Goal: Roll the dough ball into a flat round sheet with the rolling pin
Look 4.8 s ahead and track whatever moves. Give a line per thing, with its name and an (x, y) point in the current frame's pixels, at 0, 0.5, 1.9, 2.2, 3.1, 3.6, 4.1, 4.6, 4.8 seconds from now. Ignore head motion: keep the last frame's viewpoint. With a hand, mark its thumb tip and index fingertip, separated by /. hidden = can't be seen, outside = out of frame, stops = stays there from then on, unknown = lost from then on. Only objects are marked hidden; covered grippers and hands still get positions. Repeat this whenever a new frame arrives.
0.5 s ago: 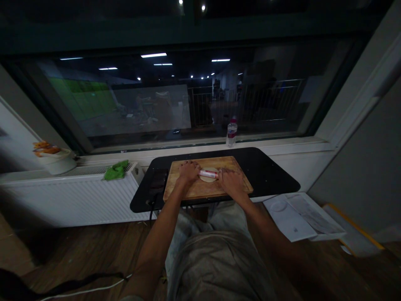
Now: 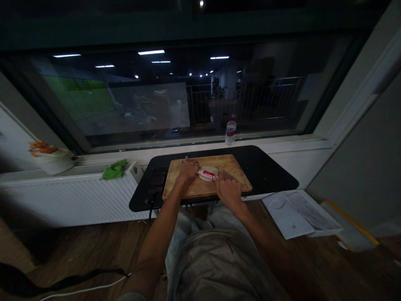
wooden rolling pin with red and white label: (207, 174) (207, 174) hidden hidden (209, 157) (205, 164) (207, 170) stops
left hand: (195, 171)/(198, 167) (195, 162)/(197, 160) (211, 179)/(206, 164) (212, 179)/(207, 163) (209, 180)/(208, 166) (193, 160)/(191, 153) (195, 165)/(196, 167) (195, 170)/(195, 170) (195, 172)/(195, 172)

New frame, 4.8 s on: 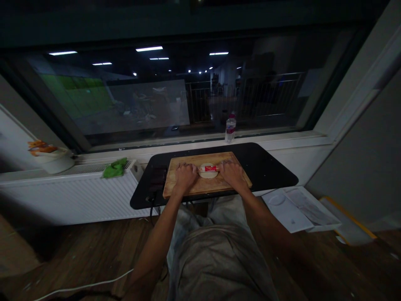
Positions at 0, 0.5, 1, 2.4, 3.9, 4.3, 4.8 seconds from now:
left hand: (195, 169)/(195, 169) (194, 169)/(192, 171) (193, 168)/(192, 172) (194, 170)/(194, 173) (194, 160)/(192, 162) stops
right hand: (222, 163)/(223, 167) (224, 166)/(224, 165) (224, 170)/(223, 164) (224, 173)/(223, 166) (220, 156)/(220, 159) (220, 156)/(219, 157) (222, 159)/(221, 159)

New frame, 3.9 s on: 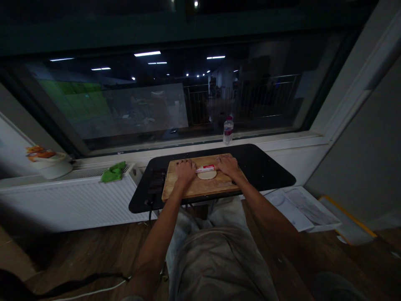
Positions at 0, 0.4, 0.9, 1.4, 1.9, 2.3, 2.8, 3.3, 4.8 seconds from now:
right hand: (219, 158)/(219, 161) (219, 158)/(218, 159) (220, 161)/(220, 161) (221, 166)/(222, 169) (220, 171)/(221, 167) (221, 163)/(221, 165) (219, 157)/(219, 159) (217, 154)/(218, 156) (213, 151)/(214, 152)

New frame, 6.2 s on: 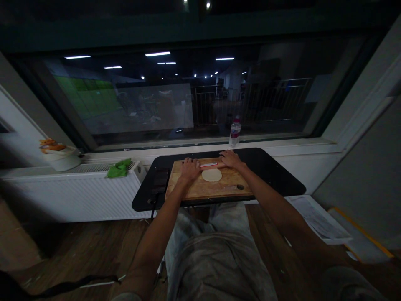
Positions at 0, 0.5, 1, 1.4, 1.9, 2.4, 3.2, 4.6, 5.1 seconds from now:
wooden rolling pin with red and white label: (211, 166) (211, 167) (212, 171) (212, 173) (211, 176) (218, 151) (212, 155) (212, 173) (212, 170)
left hand: (199, 165)/(197, 163) (198, 166)/(199, 165) (198, 169)/(199, 170) (198, 174)/(199, 171) (197, 178)/(200, 171) (215, 177)/(204, 163) (219, 183)/(213, 164) (198, 167)/(198, 164) (199, 164)/(198, 159)
right hand: (220, 156)/(219, 154) (222, 159)/(220, 159) (223, 164)/(222, 165) (226, 168)/(224, 166) (227, 176)/(223, 168) (228, 162)/(225, 158) (221, 165)/(219, 158) (226, 166)/(227, 169) (226, 163)/(226, 165)

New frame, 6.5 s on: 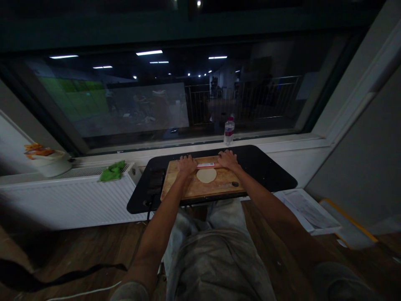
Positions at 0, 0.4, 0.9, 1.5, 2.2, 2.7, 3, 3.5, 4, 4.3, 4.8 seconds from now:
wooden rolling pin with red and white label: (207, 165) (207, 168) (208, 171) (210, 175) (211, 177) (210, 176) (210, 175) (207, 163) (206, 158) stops
left hand: (193, 159)/(191, 159) (194, 166)/(194, 166) (196, 170)/(194, 168) (198, 180)/(199, 173) (200, 186)/(202, 176) (197, 179)/(198, 172) (197, 174)/(198, 171) (197, 172)/(188, 161) (215, 181)/(208, 169) (209, 182)/(207, 167) (207, 178)/(204, 165)
right hand: (219, 157)/(219, 155) (218, 160)/(217, 159) (219, 163)/(219, 164) (221, 165)/(218, 164) (222, 166)/(219, 165) (222, 168)/(221, 168) (224, 170)/(223, 171) (223, 167)/(221, 166) (218, 163)/(217, 163) stops

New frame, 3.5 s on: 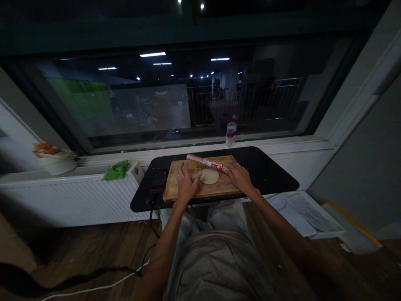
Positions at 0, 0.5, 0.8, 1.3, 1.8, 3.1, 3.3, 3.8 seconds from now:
wooden rolling pin with red and white label: (209, 163) (208, 159) (208, 158) (207, 159) (204, 168) (206, 173) stops
left hand: (199, 172)/(190, 161) (216, 182)/(210, 169) (211, 183)/(209, 167) (209, 178)/(206, 166) (189, 163)/(190, 160) (194, 168)/(194, 170) (195, 169)/(194, 170) (195, 173)/(195, 174)
right hand: (225, 168)/(223, 166) (220, 163)/(219, 163) (220, 163)/(219, 163) (219, 164)/(217, 163) (215, 168)/(215, 168) (217, 165)/(215, 163) (218, 167)/(216, 166) (219, 168)/(218, 168)

